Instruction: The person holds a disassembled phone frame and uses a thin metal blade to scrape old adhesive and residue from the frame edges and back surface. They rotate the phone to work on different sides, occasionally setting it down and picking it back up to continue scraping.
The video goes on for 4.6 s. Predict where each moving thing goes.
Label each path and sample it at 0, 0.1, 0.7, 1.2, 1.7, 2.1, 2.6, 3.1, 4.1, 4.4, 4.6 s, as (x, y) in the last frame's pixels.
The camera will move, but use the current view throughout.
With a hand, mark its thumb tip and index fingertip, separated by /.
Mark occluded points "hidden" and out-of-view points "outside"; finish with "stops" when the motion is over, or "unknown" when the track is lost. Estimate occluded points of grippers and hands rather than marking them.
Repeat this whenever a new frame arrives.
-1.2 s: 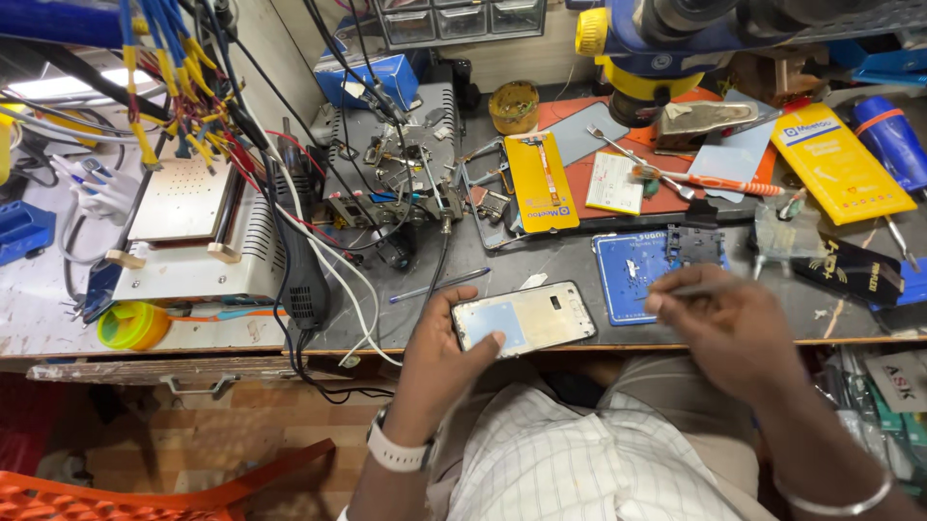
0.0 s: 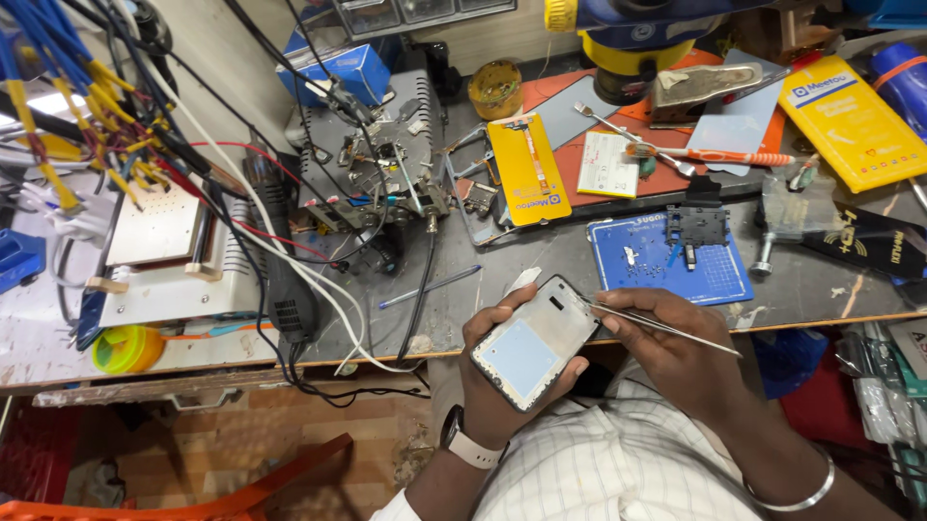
thin metal blade tool: (666, 329) (680, 335) (678, 336) (676, 332) (654, 313) (635, 307) (672, 327) (656, 315) stops
left hand: (584, 372)/(512, 311) (582, 370)/(510, 314) (579, 373)/(508, 319) (596, 360)/(520, 306) (588, 343)/(520, 300) stops
right hand: (613, 323)/(610, 303) (624, 320)/(626, 302) (623, 327)/(625, 315) (624, 324)/(629, 317) (605, 312)/(608, 304) (594, 303)/(593, 295) (619, 326)/(623, 317) (605, 318)/(608, 308) (602, 313)/(608, 298) stops

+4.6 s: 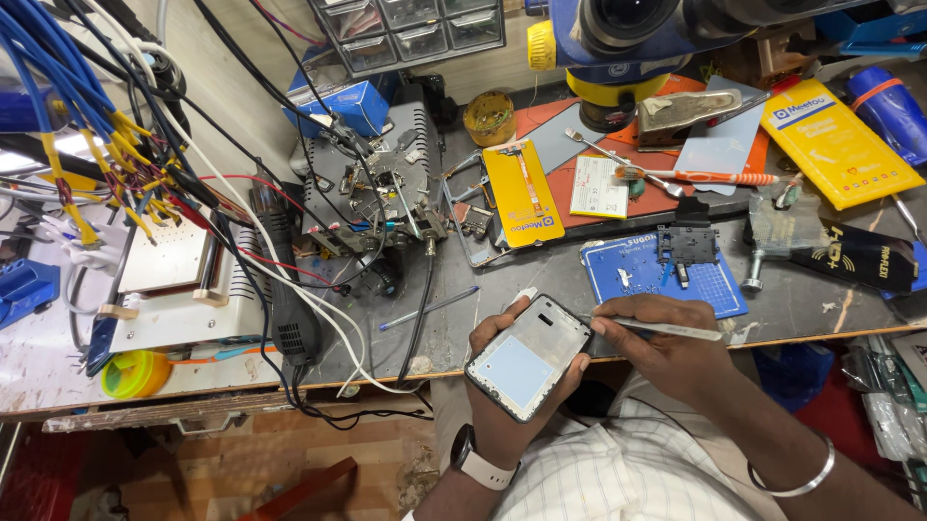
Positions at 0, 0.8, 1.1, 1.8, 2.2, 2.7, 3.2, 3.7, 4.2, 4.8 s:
disassembled phone frame: (527, 357) (528, 352) (531, 351) (534, 352) (557, 327) (574, 305) (566, 303) (561, 305) (548, 332) (540, 356)
thin metal blade tool: (653, 327) (645, 324) (651, 326) (641, 336) (656, 346) (638, 327) (634, 323) (630, 324) (626, 338) (691, 342)
black hot air gun: (285, 275) (285, 275) (285, 275) (285, 275) (285, 275) (269, 329) (287, 280) (294, 242) (285, 243) (285, 243)
left hand: (583, 364)/(515, 317) (582, 358)/(514, 314) (586, 357)/(516, 314) (592, 356)/(519, 312) (607, 345)/(528, 300) (363, 355)/(314, 341) (334, 301)/(281, 296) (331, 264)/(304, 236) (530, 370)/(489, 291) (554, 314)/(540, 304)
right hand: (599, 329)/(602, 314) (591, 322)/(592, 311) (592, 321)/(593, 309) (591, 326)/(589, 316) (615, 344)/(598, 307) (614, 312)/(600, 290) (610, 311)/(596, 285) (605, 314)/(593, 289) (601, 329)/(587, 310) (638, 326)/(635, 291)

